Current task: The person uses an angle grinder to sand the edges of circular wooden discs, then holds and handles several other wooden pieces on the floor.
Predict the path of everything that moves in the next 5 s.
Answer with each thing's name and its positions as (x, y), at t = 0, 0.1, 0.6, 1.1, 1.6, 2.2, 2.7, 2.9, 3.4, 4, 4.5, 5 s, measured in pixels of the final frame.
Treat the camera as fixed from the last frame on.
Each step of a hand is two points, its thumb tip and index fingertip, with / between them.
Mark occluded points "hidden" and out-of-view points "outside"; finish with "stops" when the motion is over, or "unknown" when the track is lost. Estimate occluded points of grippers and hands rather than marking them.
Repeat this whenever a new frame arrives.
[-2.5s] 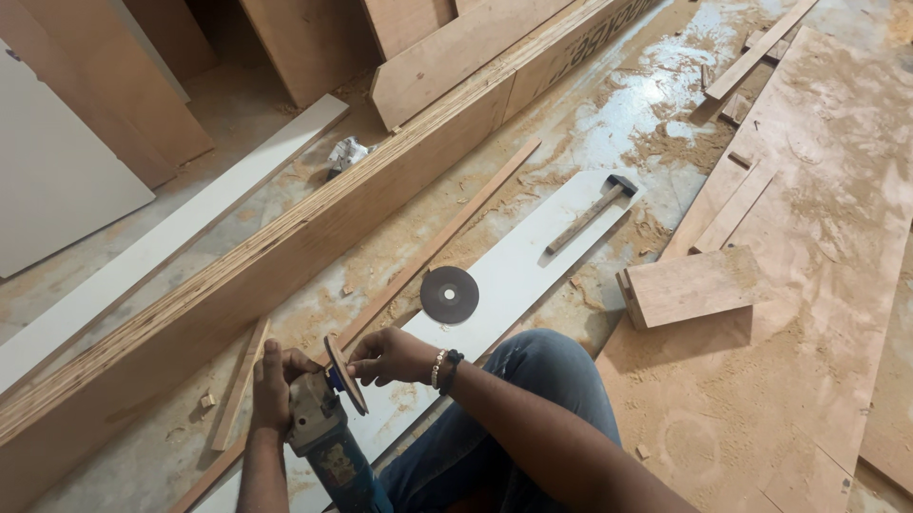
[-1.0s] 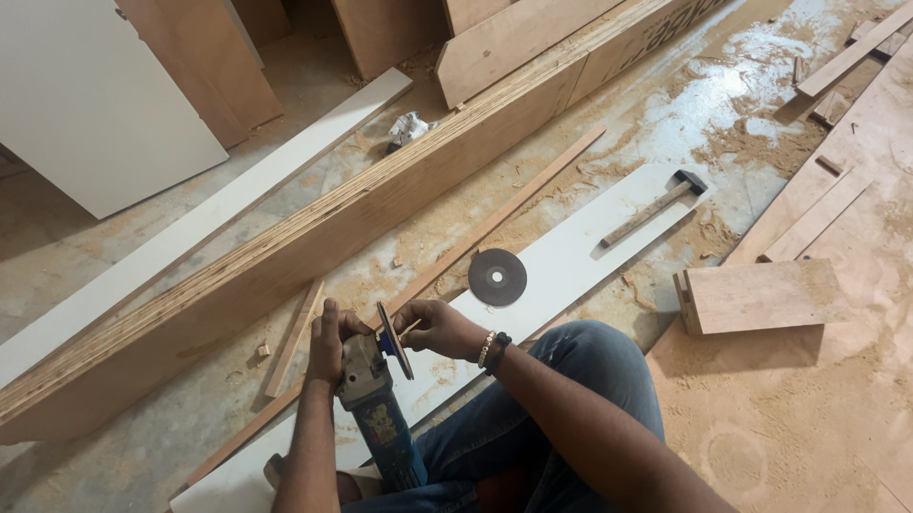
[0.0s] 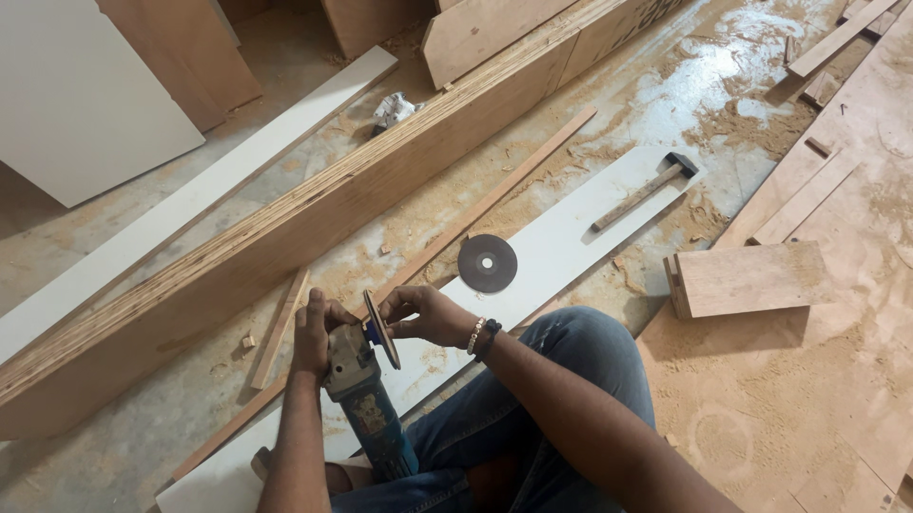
blue angle grinder: (365, 402) (364, 401) (365, 400) (367, 401) (362, 403) (364, 397) (366, 400) (368, 403) (373, 403) (392, 404) (384, 395) (376, 376)
worn tan sanding disc: (382, 329) (383, 330) (385, 328) (384, 328) (377, 330) (380, 327) (381, 329) (382, 330) (383, 334) (398, 318) (403, 303) (403, 296)
left hand: (313, 292)/(350, 324) (313, 292)/(350, 323) (314, 289)/(350, 321) (312, 290)/(349, 322) (303, 297)/(343, 324) (305, 294)/(345, 322) (306, 295)/(345, 324) (306, 293)/(347, 322) (316, 291)/(354, 321) (390, 364)/(371, 318) (411, 355)/(392, 317) (407, 346)/(391, 311)
right hand: (386, 332)/(386, 321) (387, 332)/(387, 320) (388, 322)/(385, 315) (387, 322)/(384, 317) (400, 320)/(386, 314) (396, 290)/(383, 290) (395, 313)/(386, 304) (389, 330)/(386, 301) (390, 329)/(378, 316) (403, 314)/(399, 304) (401, 302)/(426, 300) (401, 296)/(422, 283)

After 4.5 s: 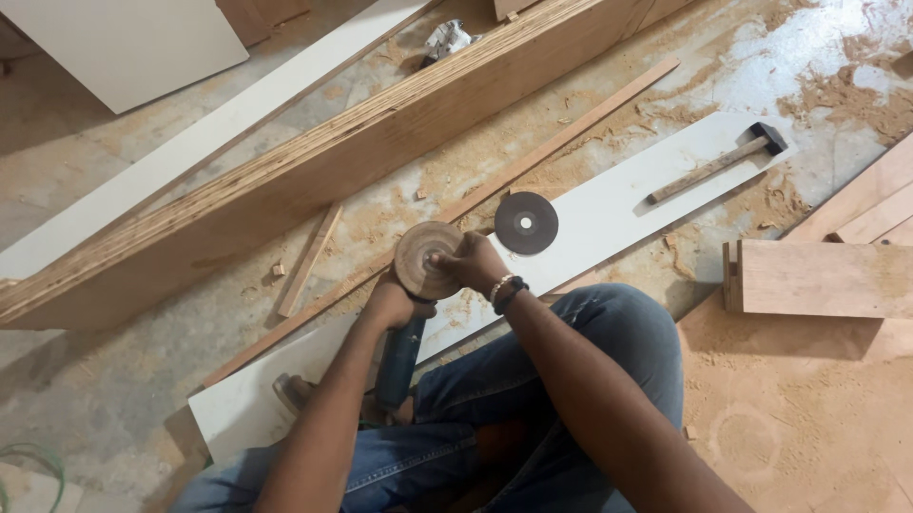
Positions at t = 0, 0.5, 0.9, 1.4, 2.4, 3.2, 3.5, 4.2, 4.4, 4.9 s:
blue angle grinder: (401, 349) (398, 331) (398, 325) (404, 343) (418, 307) stops
worn tan sanding disc: (431, 259) (432, 253) (428, 249) (424, 240) (413, 247) (457, 273) (443, 243) (406, 215) (405, 222) (427, 223)
left hand: (432, 313)/(418, 272) (430, 304)/(418, 265) (434, 291)/(422, 260) (444, 301)/(428, 279) (892, 400)/(751, 211) (647, 508)/(579, 279) (428, 226)/(397, 207) (408, 229)/(404, 235) (407, 231)/(408, 237) (406, 218)/(417, 237)
right hand: (430, 258)/(456, 260) (430, 252)/(453, 241) (432, 247)/(450, 247) (436, 241)/(437, 234) (436, 255)/(435, 247) (470, 269)/(472, 267) (451, 245)/(463, 235) (426, 230)/(437, 187) (417, 240)/(420, 208) (446, 225)/(459, 219)

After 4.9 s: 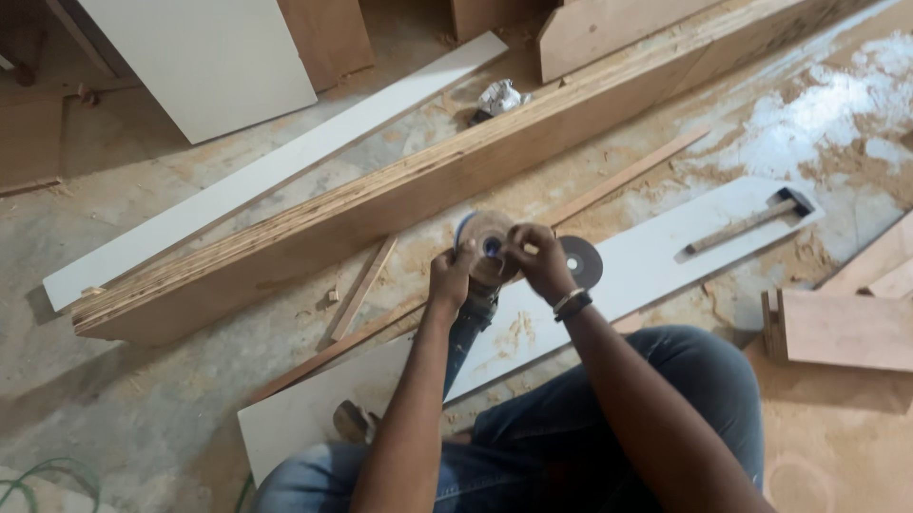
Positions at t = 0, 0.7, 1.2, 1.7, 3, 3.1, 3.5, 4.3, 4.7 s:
worn tan sanding disc: (489, 247) (488, 243) (483, 237) (485, 238) (483, 232) (482, 232) (466, 240) stops
blue plastic backing pad: (464, 232) (455, 237) (481, 237) (484, 238) hidden hidden hidden hidden hidden
green-labelled grinding disc: hidden hidden hidden hidden hidden hidden (552, 210) (643, 260) (640, 268)
left hand: (473, 241)/(478, 259) (467, 246)/(475, 251) (458, 240)/(475, 248) (443, 239)/(471, 238) (450, 237)/(474, 251) (446, 239)/(470, 245) (429, 245)/(451, 250) (460, 239)/(461, 237) (461, 242)/(457, 234)
right hand: (506, 249)/(518, 244) (514, 236)/(518, 246) (515, 232)/(512, 241) (520, 231)/(515, 235) (478, 278)/(492, 222) (481, 269)/(491, 223) (529, 222)/(518, 232) (619, 254)/(615, 259) (619, 260)/(616, 273)

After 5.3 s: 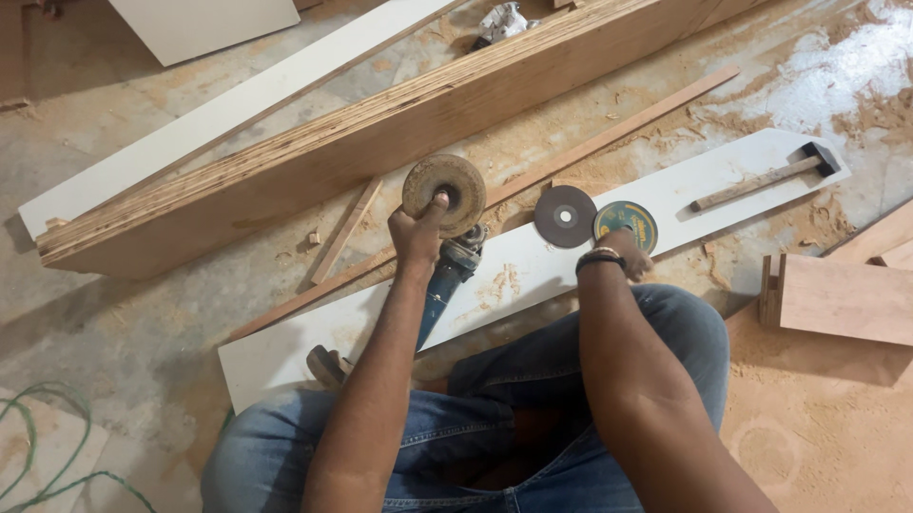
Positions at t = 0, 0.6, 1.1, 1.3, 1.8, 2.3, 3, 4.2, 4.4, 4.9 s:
worn tan sanding disc: (444, 195) (459, 204) (462, 201) (469, 200) (480, 189) (636, 188) (650, 171) stops
blue plastic backing pad: hidden hidden hidden (446, 180) (443, 187) (451, 192) (439, 189) (435, 209) (440, 213) (462, 201)
green-labelled grinding disc: (625, 231) (638, 214) (638, 214) (638, 214) (638, 214) (638, 214) (602, 216) (591, 246) (604, 241) (604, 241)
left hand: (444, 197)/(440, 192) (462, 202)/(458, 202) (464, 196)/(463, 204) (452, 192)/(465, 207) (432, 190)/(452, 205) (426, 185)/(442, 194) (415, 183)/(434, 190) (415, 201)/(426, 212) (421, 203)/(430, 214) (451, 192)/(452, 205)
right hand: (624, 229)/(632, 249) (554, 206)/(576, 188) (477, 203)/(492, 190) (477, 202)/(493, 184) (509, 167)/(511, 167) (633, 200)/(624, 203) (570, 219)/(636, 220) (622, 223)/(625, 224) (623, 207)/(631, 202) (600, 188)/(614, 182)

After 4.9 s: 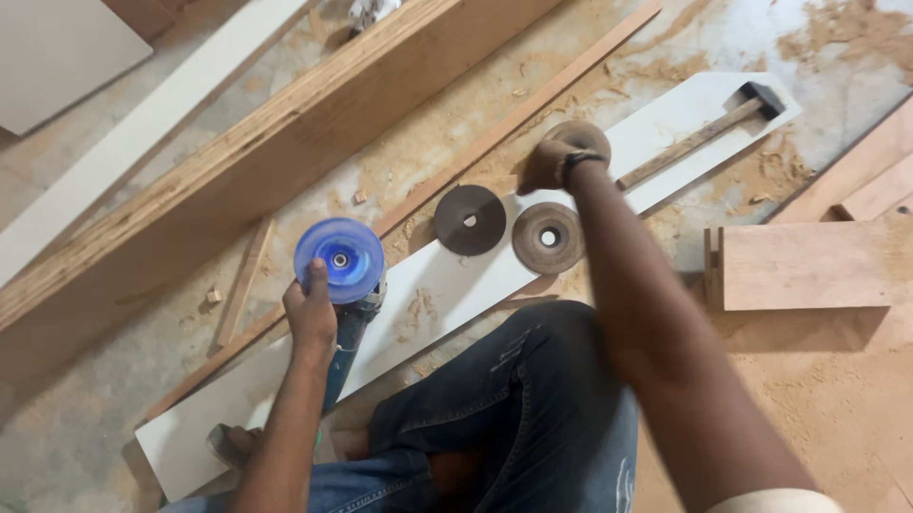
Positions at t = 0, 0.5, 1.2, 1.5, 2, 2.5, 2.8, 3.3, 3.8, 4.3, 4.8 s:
blue plastic backing pad: (340, 261) (454, 225) (456, 196) (466, 208) (325, 275) (235, 265) (245, 260) (317, 246) hidden hidden hidden
green-labelled grinding disc: (548, 238) (546, 237) (538, 223) (506, 168) hidden hidden hidden hidden hidden hidden hidden
dark brown sanding disc: (469, 219) (469, 219) (469, 219) (519, 195) (417, 206) (368, 190) (362, 220) (365, 220) (359, 226) (344, 234) (328, 239)
left hand: (318, 260)/(334, 264) (447, 218)/(440, 217) (450, 190)/(448, 191) (455, 203)/(456, 203) (319, 281)/(317, 264) (224, 272)/(234, 258) (228, 270)/(266, 252) (279, 262)/(322, 240) (315, 255)/(340, 236) (329, 253)/(332, 238) (310, 256)/(321, 246)
right hand: (520, 192)/(536, 180) (555, 216)/(564, 193) (555, 194)/(562, 186) (529, 156)/(527, 170) (408, 197)/(397, 220) (330, 212)/(333, 198) (325, 231)/(320, 217) (321, 226)/(322, 196) (342, 228)/(343, 196) (325, 238)/(330, 207) (319, 266)/(326, 240)

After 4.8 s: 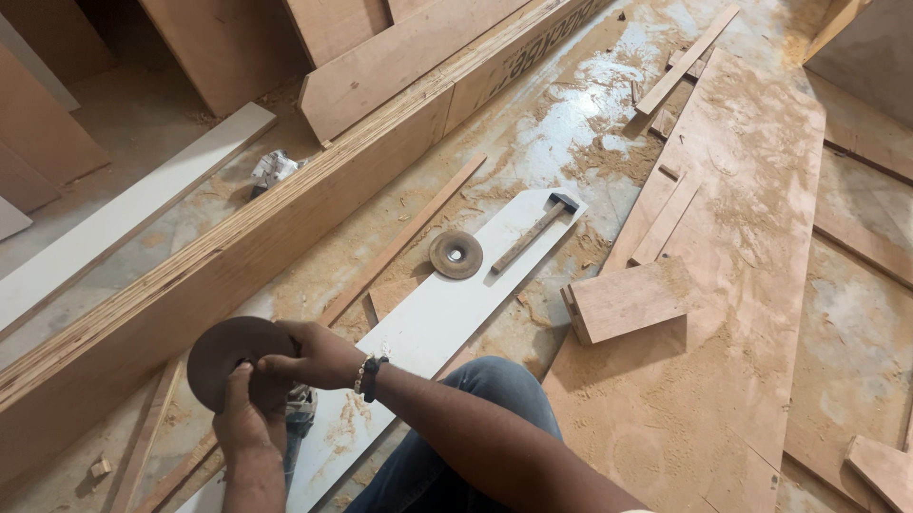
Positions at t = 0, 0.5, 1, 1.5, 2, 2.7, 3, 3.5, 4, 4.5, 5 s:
dark brown sanding disc: (241, 365) (252, 364) (250, 367) (242, 363) (254, 357) (278, 334) (275, 333) (253, 339) (263, 340) stops
left hand: (244, 367)/(249, 360) (254, 364)/(246, 361) (252, 367)/(245, 360) (239, 366)/(238, 358) (259, 358)/(243, 357) (248, 354)/(267, 348) (246, 356)/(266, 356) (231, 356)/(247, 364) (248, 355)/(260, 358) stops
right hand: (264, 366)/(264, 344) (268, 367)/(269, 342) (266, 372)/(264, 341) (252, 372)/(264, 344) (260, 360)/(269, 355) (286, 327)/(283, 328) (298, 309)/(295, 320) (312, 309)/(292, 298) (279, 347)/(263, 337) stops

